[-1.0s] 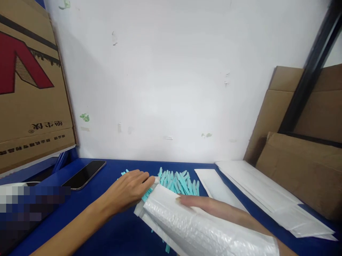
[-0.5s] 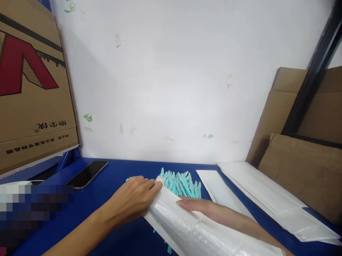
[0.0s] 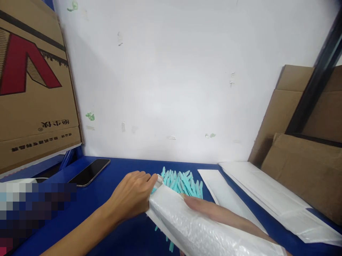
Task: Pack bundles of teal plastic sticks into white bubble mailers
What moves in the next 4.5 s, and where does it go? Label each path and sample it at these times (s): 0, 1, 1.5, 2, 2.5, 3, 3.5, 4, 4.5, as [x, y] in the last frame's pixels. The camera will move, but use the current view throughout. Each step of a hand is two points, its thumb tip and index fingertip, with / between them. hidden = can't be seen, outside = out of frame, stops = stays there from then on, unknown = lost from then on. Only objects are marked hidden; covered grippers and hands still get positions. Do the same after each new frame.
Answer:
white bubble mailer: [206, 228] [207, 231] [208, 230] [205, 225] [205, 226] [207, 225] [221, 219] [221, 205] [184, 213]
bundle of teal plastic sticks: [154, 190] [152, 185] [151, 183] [153, 183] [152, 187] [158, 179] [174, 157] hidden hidden
left hand: [143, 189]/[151, 188] [146, 186]/[157, 187] [145, 187]/[163, 185] [152, 177]/[152, 180] [144, 179]/[146, 185] [148, 181]/[162, 176] [153, 172]/[159, 165] [166, 207]/[178, 193] [181, 207]/[184, 188]

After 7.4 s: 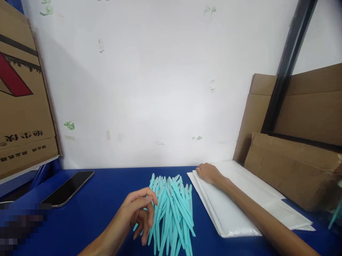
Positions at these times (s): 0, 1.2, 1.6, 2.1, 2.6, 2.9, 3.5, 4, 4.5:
bundle of teal plastic sticks: hidden hidden hidden [146, 205] [132, 200] [123, 203] [127, 192] [123, 186] [118, 189]
left hand: [155, 193]/[157, 205] [144, 188]/[146, 192] [160, 206]/[158, 184] [151, 203]/[154, 192] [131, 208]/[138, 188] [131, 203]/[134, 187] [138, 183]/[144, 174] [134, 186]/[131, 178] [134, 186]/[129, 175]
right hand: [196, 171]/[197, 166] [223, 173]/[230, 170] [196, 164]/[197, 167] [172, 202]/[175, 186] [174, 197]/[175, 189] [175, 194]/[175, 186] [170, 168]/[171, 148] [116, 161]/[105, 151] [108, 173]/[96, 169]

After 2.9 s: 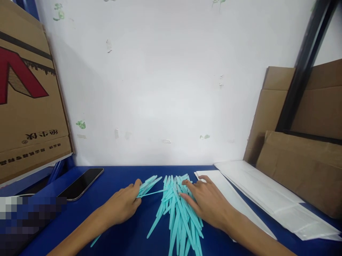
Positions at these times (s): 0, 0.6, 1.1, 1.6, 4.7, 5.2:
bundle of teal plastic sticks: [131, 199] [135, 189] [131, 183] [127, 186] [130, 192] [129, 187]
left hand: [139, 200]/[142, 185] [146, 180]/[151, 171] [142, 183]/[139, 175] [142, 183]/[137, 172] unknown
right hand: [182, 193]/[182, 185] [178, 166]/[179, 146] [124, 158]/[114, 148] [118, 170]/[106, 166] [128, 164]/[117, 166] [141, 156]/[133, 154]

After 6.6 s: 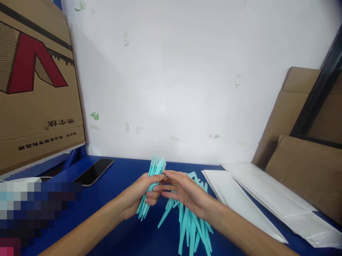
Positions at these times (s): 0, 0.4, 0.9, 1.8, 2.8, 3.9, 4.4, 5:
bundle of teal plastic sticks: [151, 186] [164, 197] [168, 198] [166, 198] [168, 199] [172, 198] [173, 197] [178, 194]
left hand: [167, 175]/[163, 183] [178, 184]/[183, 194] [181, 187]/[184, 198] [180, 184]/[180, 193] [184, 188]/[187, 195] [183, 186]/[185, 211] [183, 188]/[185, 212] [181, 185]/[180, 211]
right hand: [167, 169]/[162, 177] [178, 177]/[179, 194] [180, 179]/[184, 194] [196, 168]/[194, 171] [180, 180]/[187, 194] [189, 172]/[197, 186] [185, 176]/[190, 185] [184, 175]/[190, 189]

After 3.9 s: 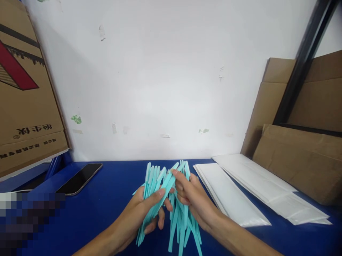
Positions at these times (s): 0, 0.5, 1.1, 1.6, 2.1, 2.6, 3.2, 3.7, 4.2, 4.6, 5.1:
bundle of teal plastic sticks: [157, 198] [159, 197] [164, 193] [180, 185] [195, 187] [193, 194] [188, 195] [187, 194] [195, 179] [191, 180] [186, 182]
small bunch of teal plastic sticks: hidden hidden hidden [147, 198] [147, 199] [147, 200] [147, 201] [146, 199] [139, 176] [145, 189] [149, 198]
left hand: [168, 185]/[172, 209] [168, 187]/[172, 210] [167, 184]/[167, 210] [167, 182]/[176, 185] [164, 184]/[168, 194] [161, 188]/[168, 199] [167, 186]/[171, 192] [166, 185]/[167, 219] [151, 177]/[148, 182] [149, 193]/[151, 176] [153, 191]/[154, 184]
right hand: [174, 169]/[184, 183] [171, 174]/[177, 183] [169, 173]/[176, 187] [178, 163]/[173, 181] [189, 157]/[192, 175] [180, 163]/[179, 171] [168, 177]/[169, 184] [166, 178]/[174, 188] [180, 159]/[193, 171] [179, 162]/[190, 174] [177, 166]/[189, 176]

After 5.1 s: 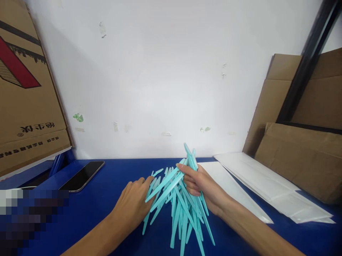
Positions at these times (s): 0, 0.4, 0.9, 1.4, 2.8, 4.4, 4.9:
bundle of teal plastic sticks: [188, 179] [183, 189] [179, 198] [174, 200] [169, 197] [156, 204] [158, 226]
left hand: [154, 188]/[155, 182] [166, 180]/[178, 189] [180, 199]/[185, 214] [179, 197]/[176, 218] [179, 201]/[167, 217] [177, 204]/[167, 215] unknown
right hand: [179, 163]/[190, 173] [174, 168]/[184, 178] [178, 169]/[178, 184] [174, 169]/[174, 184] [173, 172]/[170, 175] [168, 218]/[169, 174] [159, 242]/[150, 203]

